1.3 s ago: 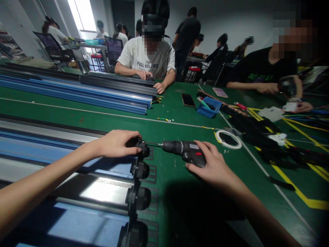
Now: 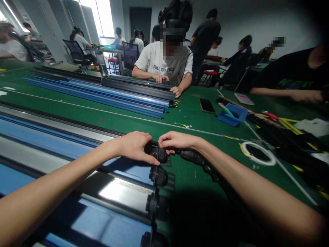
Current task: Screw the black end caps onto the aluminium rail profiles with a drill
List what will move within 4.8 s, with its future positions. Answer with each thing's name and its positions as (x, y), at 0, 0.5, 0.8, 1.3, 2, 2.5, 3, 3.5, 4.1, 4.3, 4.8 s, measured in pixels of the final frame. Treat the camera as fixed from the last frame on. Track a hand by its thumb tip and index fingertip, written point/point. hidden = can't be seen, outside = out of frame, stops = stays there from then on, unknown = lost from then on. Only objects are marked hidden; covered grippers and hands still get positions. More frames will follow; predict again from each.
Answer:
left hand: (159, 166)/(149, 147) (159, 165)/(148, 147) (159, 164)/(159, 143) (157, 161)/(159, 145) (158, 164)/(158, 145) (159, 162)/(154, 146) (160, 161)/(150, 147) (159, 160)/(149, 146) (156, 160)/(158, 144) stops
right hand: (160, 147)/(162, 150) (159, 145)/(161, 147) (160, 146)/(162, 148) (161, 148)/(163, 149) (161, 147)/(163, 150) (159, 146)/(161, 149) (157, 145)/(159, 150) (157, 145)/(160, 149) (163, 141)/(165, 144) (163, 143)/(164, 144) (167, 145)/(164, 146)

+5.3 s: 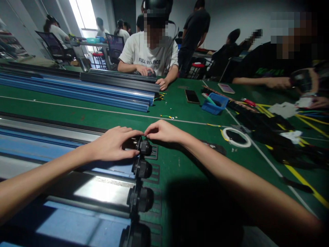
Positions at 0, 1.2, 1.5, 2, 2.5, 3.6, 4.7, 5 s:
right hand: (149, 137)/(144, 137) (150, 137)/(147, 140) (151, 137)/(148, 140) (152, 136)/(150, 139) (192, 149)/(198, 129) (197, 159)/(195, 141) stops

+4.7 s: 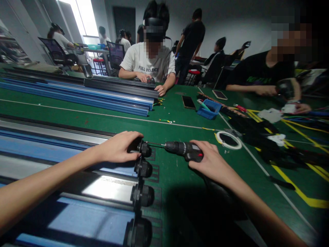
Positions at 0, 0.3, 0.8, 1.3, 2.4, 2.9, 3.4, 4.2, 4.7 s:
black cordless drill: (189, 151) (189, 151) (189, 151) (189, 151) (189, 151) (189, 151) (182, 152) stops
right hand: (193, 160)/(190, 144) (192, 160)/(189, 144) (192, 160)/(189, 144) (192, 160)/(189, 144) (192, 160)/(189, 144) (187, 159)/(191, 140) (147, 142)/(147, 146) stops

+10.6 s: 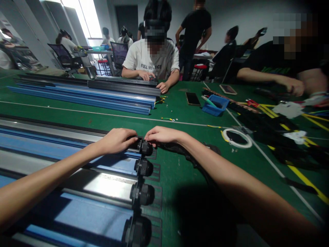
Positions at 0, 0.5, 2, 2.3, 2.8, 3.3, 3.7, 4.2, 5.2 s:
left hand: (138, 139)/(136, 140) (138, 139)/(135, 141) (144, 151)/(147, 138) stops
right hand: (147, 141)/(148, 145) (146, 138)/(147, 143) (148, 133)/(149, 134) (151, 129)/(148, 130) (148, 134)/(147, 136) (149, 133)/(151, 136) (150, 134)/(151, 137) (149, 136)/(150, 140) (149, 141)/(153, 147)

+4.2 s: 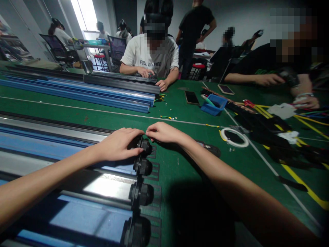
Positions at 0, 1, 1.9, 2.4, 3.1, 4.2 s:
right hand: (149, 134)/(149, 139) (148, 139)/(153, 145) (147, 140)/(153, 145) (147, 140)/(152, 145) (147, 140)/(148, 144) (194, 150)/(199, 131)

